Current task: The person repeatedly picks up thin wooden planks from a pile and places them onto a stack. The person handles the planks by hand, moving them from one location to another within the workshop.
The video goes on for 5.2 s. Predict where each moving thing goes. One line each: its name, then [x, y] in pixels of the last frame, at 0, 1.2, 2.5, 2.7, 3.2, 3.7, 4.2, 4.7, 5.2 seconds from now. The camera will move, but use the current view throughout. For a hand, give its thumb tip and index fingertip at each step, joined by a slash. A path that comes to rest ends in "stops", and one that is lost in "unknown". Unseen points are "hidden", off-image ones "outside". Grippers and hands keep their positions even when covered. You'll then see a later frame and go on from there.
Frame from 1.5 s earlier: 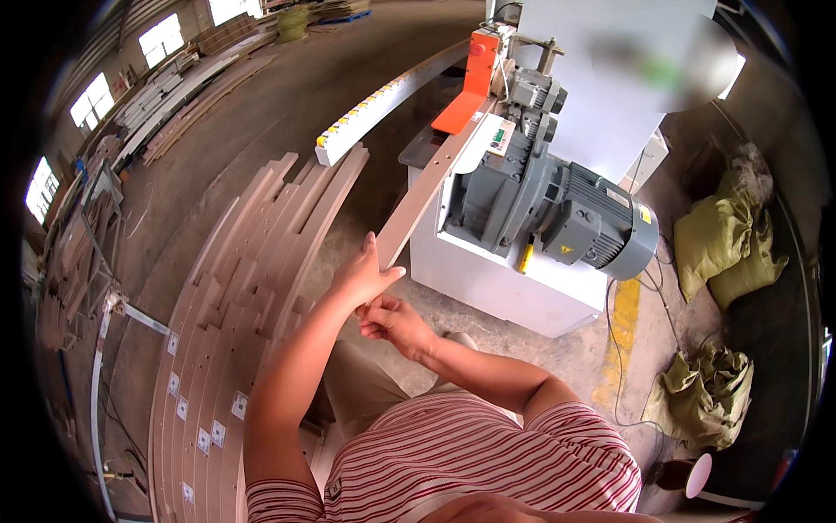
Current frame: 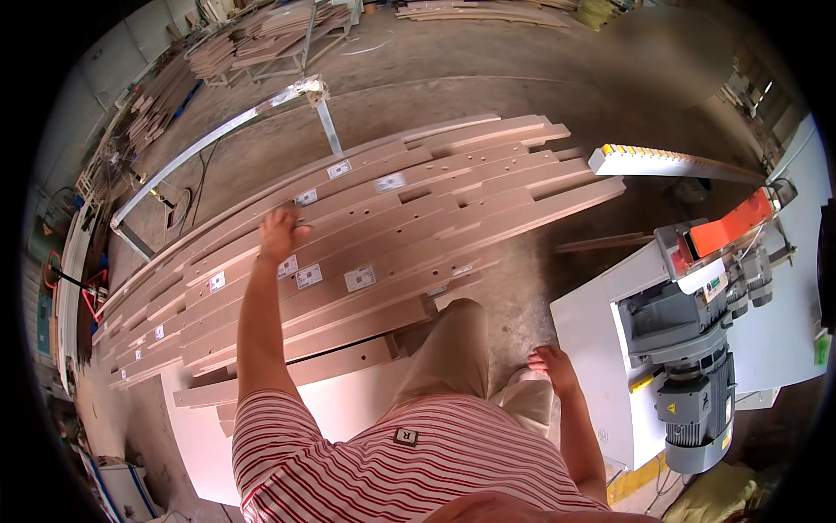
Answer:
thin brown wooden plank with holes: hidden hidden hidden [739, 279] [739, 279] [715, 277] [713, 308] [562, 270] [251, 255]
left hand: [303, 231]/[294, 211] [299, 218]/[280, 203] [292, 221]/[280, 208] [291, 221]/[279, 209] [289, 224]/[276, 211] [291, 223]/[280, 209] [449, 234]/[451, 214] [516, 287]/[514, 245] [284, 271]/[260, 240]
right hand: [540, 350]/[534, 351] [522, 392]/[535, 381] [525, 391]/[531, 379] [524, 389]/[529, 378] [590, 326]/[586, 330] [653, 276]/[648, 281] [610, 301]/[609, 311] [465, 365]/[458, 370] [507, 354]/[501, 355]

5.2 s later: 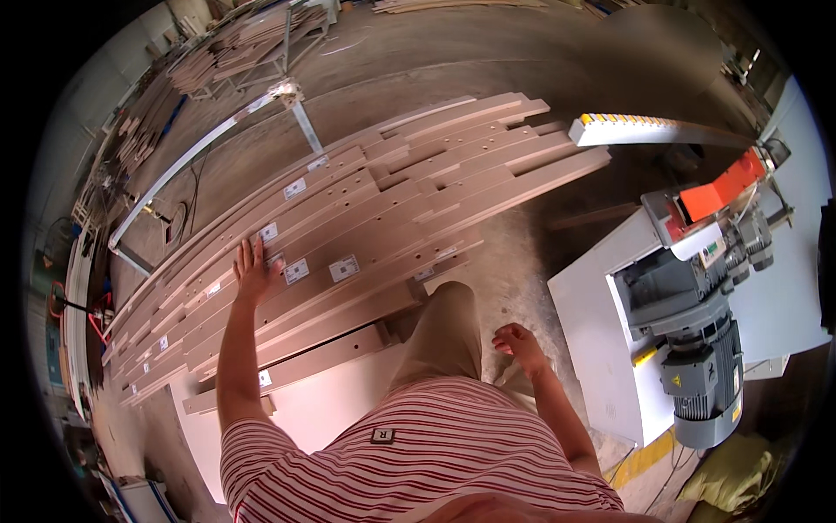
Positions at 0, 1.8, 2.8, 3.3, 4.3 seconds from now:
right hand: [502, 332]/[497, 334] [523, 407]/[548, 428] [522, 398]/[545, 414] [522, 389]/[547, 401] [527, 389]/[546, 400]

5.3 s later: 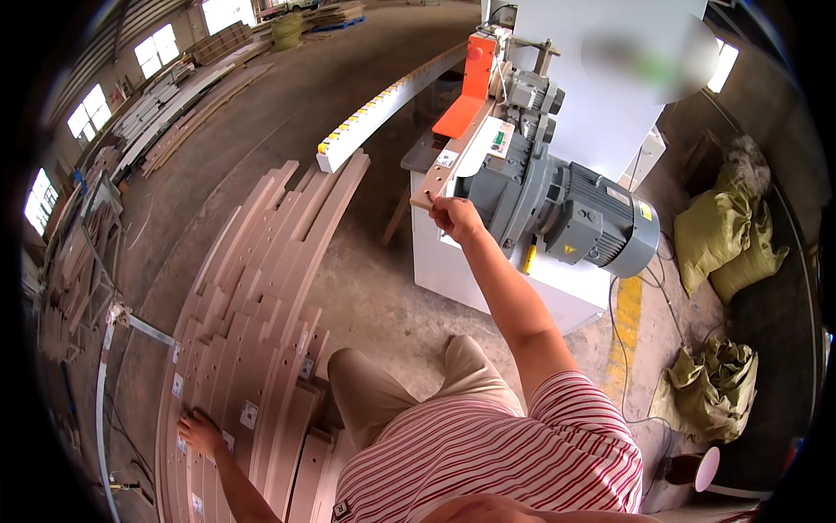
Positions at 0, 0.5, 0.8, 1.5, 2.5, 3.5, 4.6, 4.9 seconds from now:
thin brown wooden plank with holes: [452, 152] [437, 183] [377, 258] [193, 441] [195, 434] stops
left hand: [193, 413]/[183, 416] [329, 289]/[324, 278] [385, 288]/[354, 252] [217, 440]/[192, 434] [188, 395]/[174, 396] [190, 399]/[175, 402] [185, 402]/[172, 403] [184, 405]/[172, 405]
right hand: [432, 195]/[434, 203] [404, 252]/[411, 259] [336, 377]/[334, 378] [412, 348]/[412, 352] [475, 352]/[484, 343] [466, 355]/[474, 336] [456, 363]/[466, 342] [455, 364]/[465, 342]

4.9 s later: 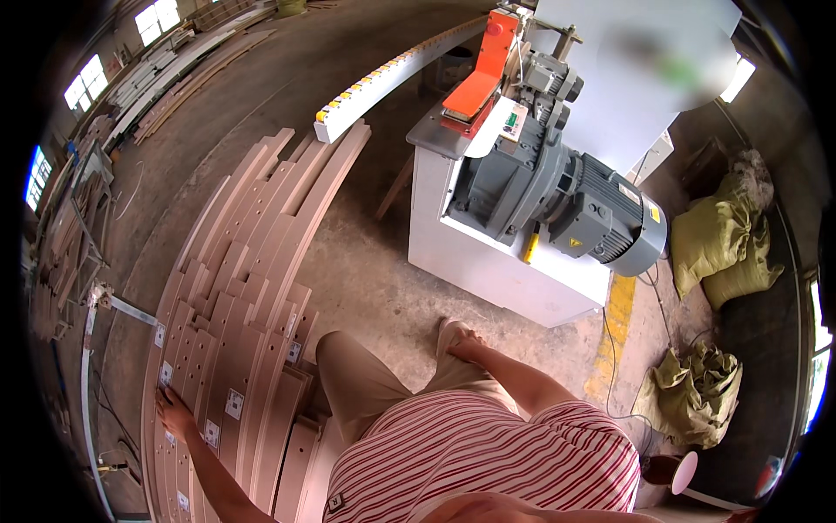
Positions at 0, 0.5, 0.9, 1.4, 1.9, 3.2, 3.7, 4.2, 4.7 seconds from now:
thin brown wooden plank with holes: hidden hidden hidden hidden hidden [464, 130] [447, 161] [429, 181] [378, 242]
left hand: [167, 390]/[156, 390] [166, 392]/[158, 391] [167, 391]/[158, 390] [167, 394]/[158, 391] [167, 393]/[158, 391] [168, 391]/[159, 391] [290, 282]/[281, 267] [399, 273]/[362, 239] [323, 381]/[292, 335]

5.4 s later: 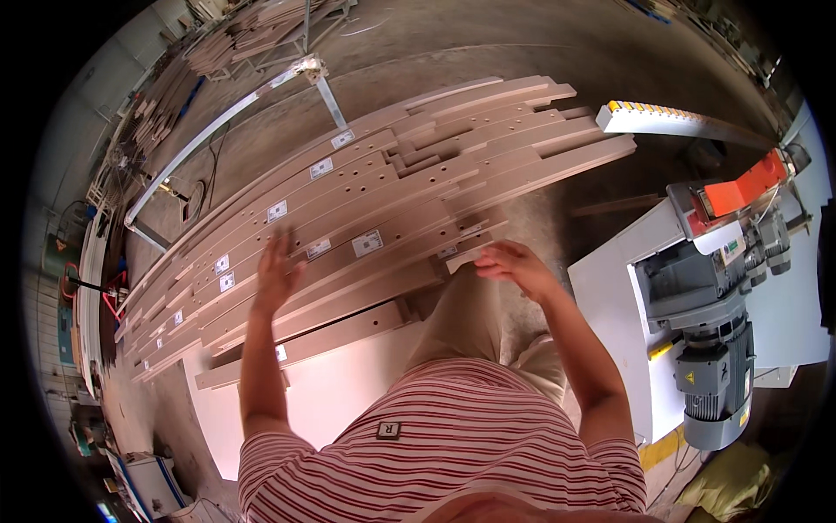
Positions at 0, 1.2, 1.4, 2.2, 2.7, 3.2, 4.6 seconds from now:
left hand: [303, 265]/[287, 234] [332, 180]/[322, 168] [329, 184]/[325, 169] [321, 181]/[315, 168] [321, 180]/[314, 169] [319, 181]/[312, 170] [312, 182]/[307, 177]
right hand: [491, 250]/[483, 253] [546, 362]/[553, 357] [545, 363]/[549, 357] [529, 362]/[537, 350] stops

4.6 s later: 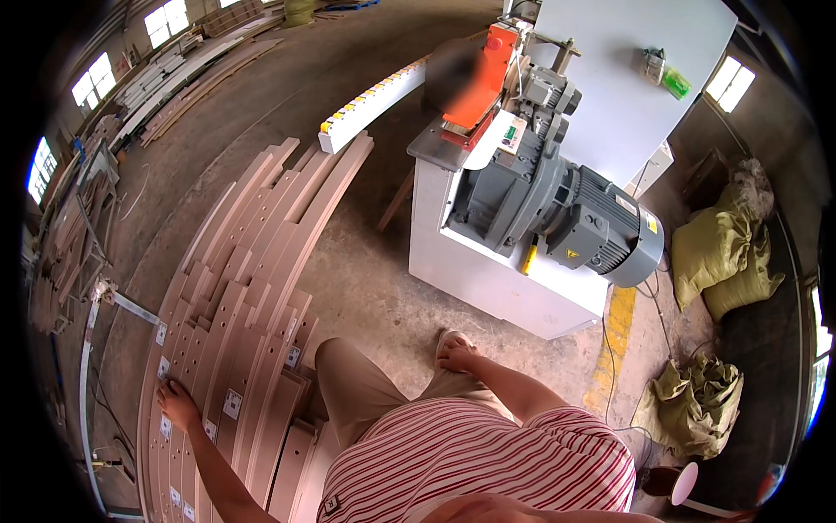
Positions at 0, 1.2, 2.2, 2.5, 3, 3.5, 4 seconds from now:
thin brown wooden plank with holes: hidden [484, 118] [459, 155] [436, 172] [427, 199] [320, 316] [206, 429]
left hand: [171, 384]/[164, 382] [171, 385]/[162, 382] [181, 369]/[171, 366] [248, 317]/[242, 302] [374, 314]/[347, 280] [267, 444]/[240, 418] [222, 467]/[197, 451]
right hand: [439, 365]/[439, 358] [436, 296]/[436, 301] [436, 210]/[432, 212] [416, 216]/[409, 229] [382, 277]/[374, 288] [367, 240]/[357, 247] [362, 334]/[357, 337]

